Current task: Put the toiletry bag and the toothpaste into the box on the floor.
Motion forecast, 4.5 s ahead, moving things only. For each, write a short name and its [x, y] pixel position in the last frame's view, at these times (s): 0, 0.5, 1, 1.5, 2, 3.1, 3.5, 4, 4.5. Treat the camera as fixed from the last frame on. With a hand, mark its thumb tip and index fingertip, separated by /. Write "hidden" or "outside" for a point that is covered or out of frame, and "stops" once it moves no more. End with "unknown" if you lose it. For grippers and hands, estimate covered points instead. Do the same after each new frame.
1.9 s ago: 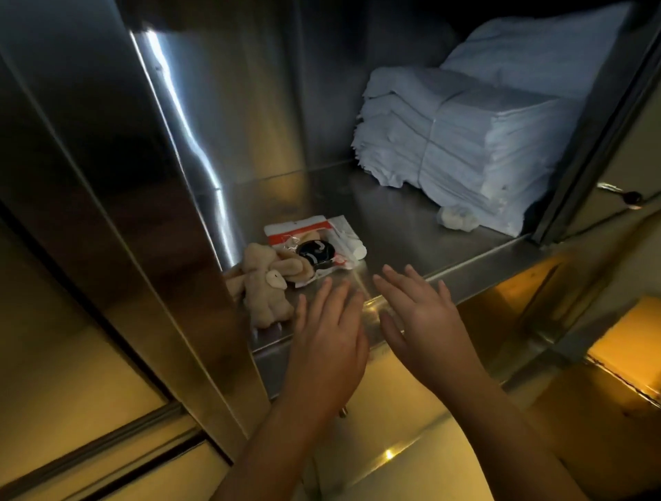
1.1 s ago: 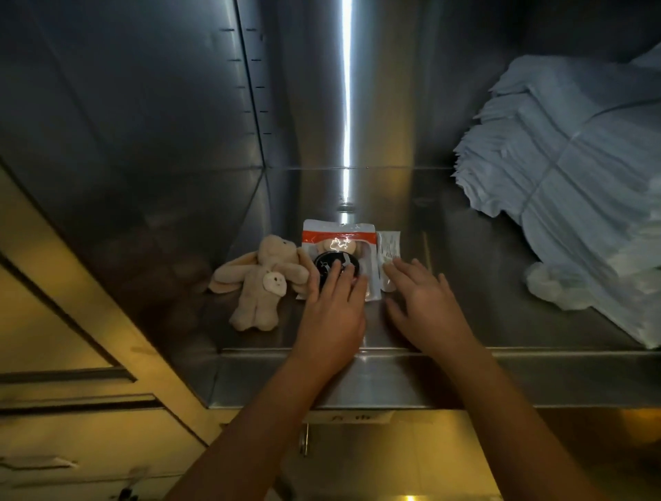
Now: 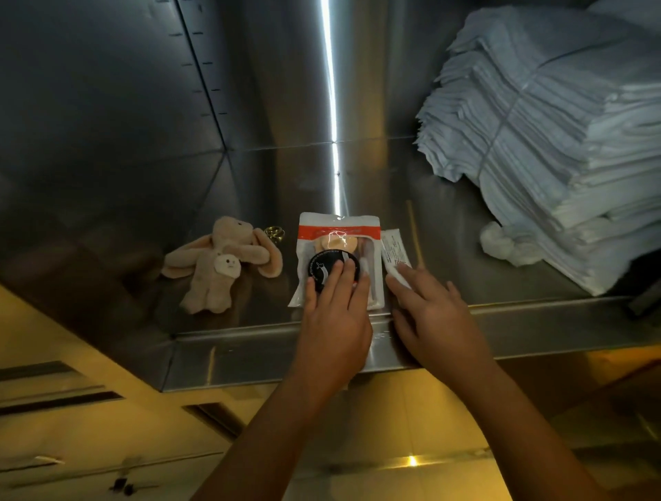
clear toiletry bag with red stripe: [338, 260] [343, 278] [343, 281] [333, 289] [308, 330] outside outside hidden hidden
small white toothpaste packet: [396, 257] [402, 268] [403, 270] [398, 272] [387, 304] outside outside hidden hidden
left hand: [370, 301]/[364, 254] [371, 325]/[370, 273] [366, 322]/[366, 267] [344, 338]/[345, 295] [320, 385]/[319, 342] unknown
right hand: [388, 305]/[383, 270] [397, 327]/[389, 283] [392, 327]/[384, 286] [381, 360]/[377, 308] [382, 390]/[359, 338] outside unknown

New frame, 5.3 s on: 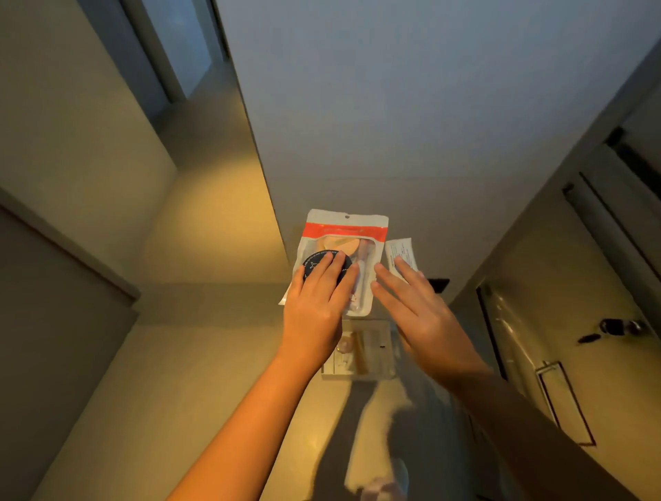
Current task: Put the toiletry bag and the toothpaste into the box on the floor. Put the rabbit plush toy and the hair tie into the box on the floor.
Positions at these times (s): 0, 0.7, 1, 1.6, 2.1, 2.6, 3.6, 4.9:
clear toiletry bag with red stripe: [339, 260] [343, 308] [342, 322] [343, 349] [338, 346] [342, 353] stops
small white toothpaste packet: [401, 258] [374, 302] [369, 318] [366, 338] [362, 342] [358, 342] [359, 329] hidden
left hand: [331, 300]/[348, 267] [338, 331]/[346, 314] [335, 344]/[344, 328] [341, 358]/[350, 345] [341, 357]/[347, 340] [346, 357]/[345, 343] [352, 328]/[349, 315] [399, 235]/[400, 194]
right hand: [396, 320]/[379, 282] [364, 329]/[361, 311] [364, 344]/[359, 328] [364, 359]/[358, 345] [363, 361]/[357, 346] [361, 359]/[357, 346] [366, 328]/[368, 313] [432, 234]/[433, 193]

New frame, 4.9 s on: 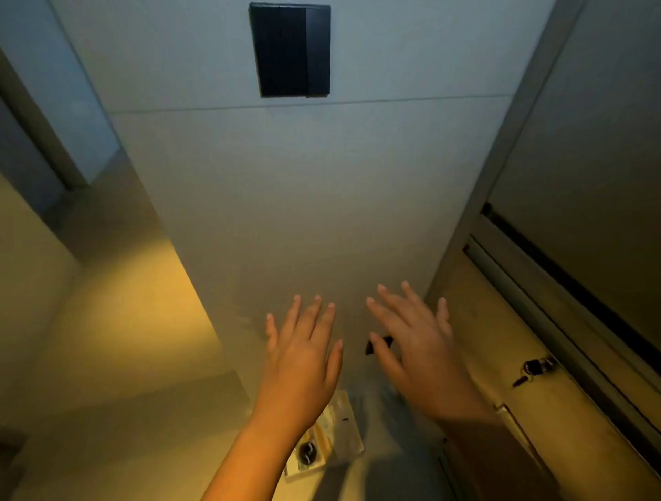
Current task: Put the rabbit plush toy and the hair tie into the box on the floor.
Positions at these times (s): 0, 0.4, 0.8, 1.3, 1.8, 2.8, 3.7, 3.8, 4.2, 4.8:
left hand: [340, 337]/[334, 295] [357, 394]/[378, 339] outside unknown
right hand: [370, 332]/[362, 292] [375, 400]/[389, 345] outside unknown

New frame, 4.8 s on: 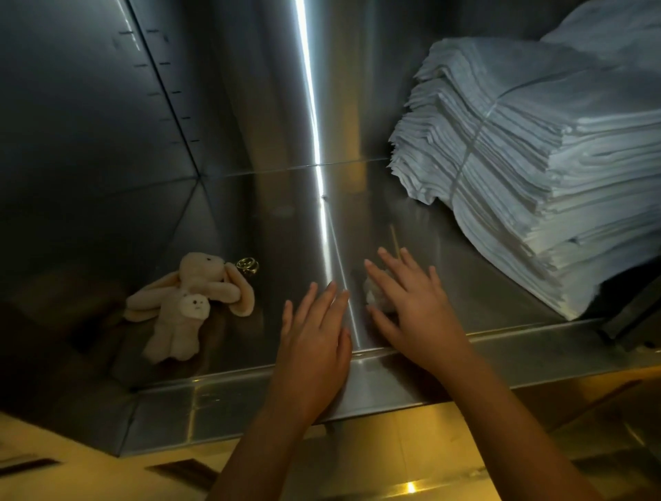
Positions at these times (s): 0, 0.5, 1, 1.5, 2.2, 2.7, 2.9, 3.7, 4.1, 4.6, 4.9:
beige rabbit plush toy: [188, 303] [188, 303] [178, 297] [208, 303] [271, 324] [269, 337] [251, 363] hidden hidden hidden hidden
white scrunchie hair tie: [378, 292] [341, 293] [276, 281] [305, 305] [347, 339] hidden hidden hidden hidden hidden hidden
left hand: [348, 320]/[347, 277] [292, 325]/[286, 284] [216, 305]/[199, 259] [240, 316]/[232, 277] [296, 344]/[284, 292] [294, 359]/[284, 327] [275, 384]/[270, 351] unknown
right hand: [367, 302]/[365, 255] [311, 316]/[296, 293] [262, 314]/[241, 289] [281, 330]/[261, 311] [331, 355]/[321, 311] [337, 371]/[329, 332] [318, 377]/[319, 337] outside unknown

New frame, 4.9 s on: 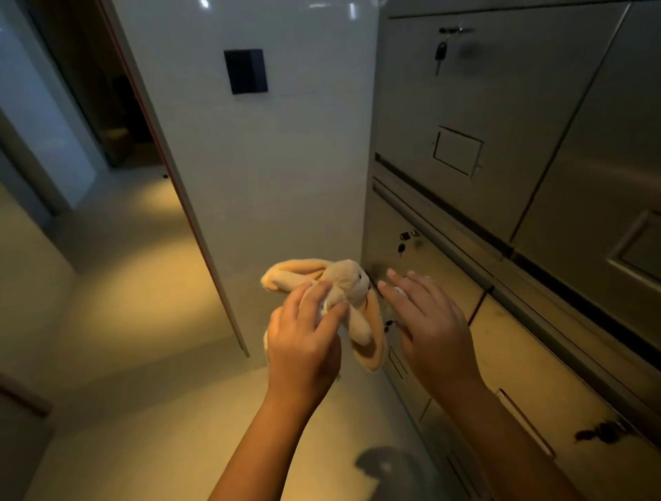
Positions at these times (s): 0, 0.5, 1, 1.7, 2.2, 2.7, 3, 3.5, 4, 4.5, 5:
beige rabbit plush toy: [330, 300] [274, 221] [249, 186] [276, 249] [287, 320] [291, 340] [291, 348] [285, 355] [289, 358] [298, 358] [305, 359]
white scrunchie hair tie: [398, 293] [329, 231] [297, 193] [305, 245] [310, 311] [305, 325] [310, 333] [315, 347] [320, 361] stops
left hand: [331, 313]/[339, 302] [279, 254]/[287, 234] [255, 223]/[262, 205] [283, 278]/[282, 262] [287, 340]/[289, 327] [291, 351]/[292, 338] [293, 363]/[290, 349] [285, 369]/[285, 356] [289, 372]/[290, 359] [301, 366]/[299, 356] [310, 369]/[306, 352]
right hand: [402, 307]/[387, 283] [329, 242]/[319, 220] [298, 193]/[289, 187] [294, 256]/[292, 251] [303, 319]/[300, 317] [301, 337]/[299, 333] [311, 343]/[305, 340] [312, 354]/[301, 347] [312, 354]/[305, 343] [319, 353]/[314, 339] [317, 360]/[313, 346]

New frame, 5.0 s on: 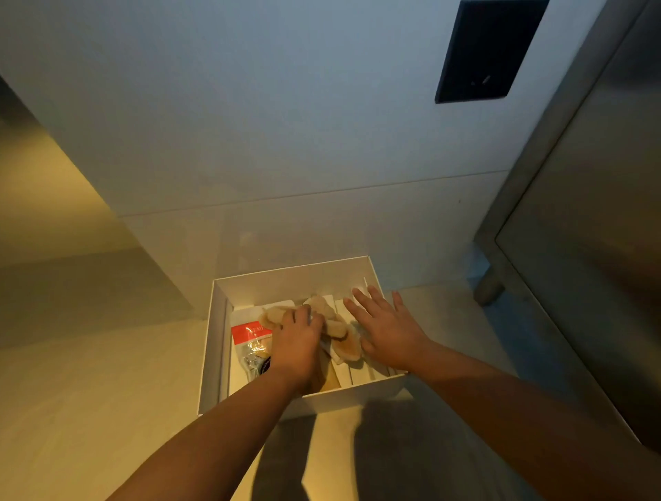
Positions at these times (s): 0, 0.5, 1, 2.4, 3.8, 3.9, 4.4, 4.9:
clear toiletry bag with red stripe: [257, 348] [257, 348] [257, 348] [258, 356] [272, 345] stops
beige rabbit plush toy: [312, 327] [319, 327] [305, 331] [318, 313] [318, 313] [318, 313] [327, 308] [328, 321]
left hand: [325, 351]/[322, 306] [332, 338]/[329, 314] [250, 350]/[250, 318] [248, 344]/[240, 309] [241, 338]/[234, 306] [241, 338]/[235, 306] [243, 341]/[237, 310] [224, 344]/[237, 318]
right hand: [349, 335]/[342, 294] [342, 338]/[335, 295] [289, 361]/[283, 312] [285, 373]/[255, 326] [248, 364]/[250, 316] [250, 363]/[251, 315] [296, 350]/[284, 310] [350, 332]/[331, 313]

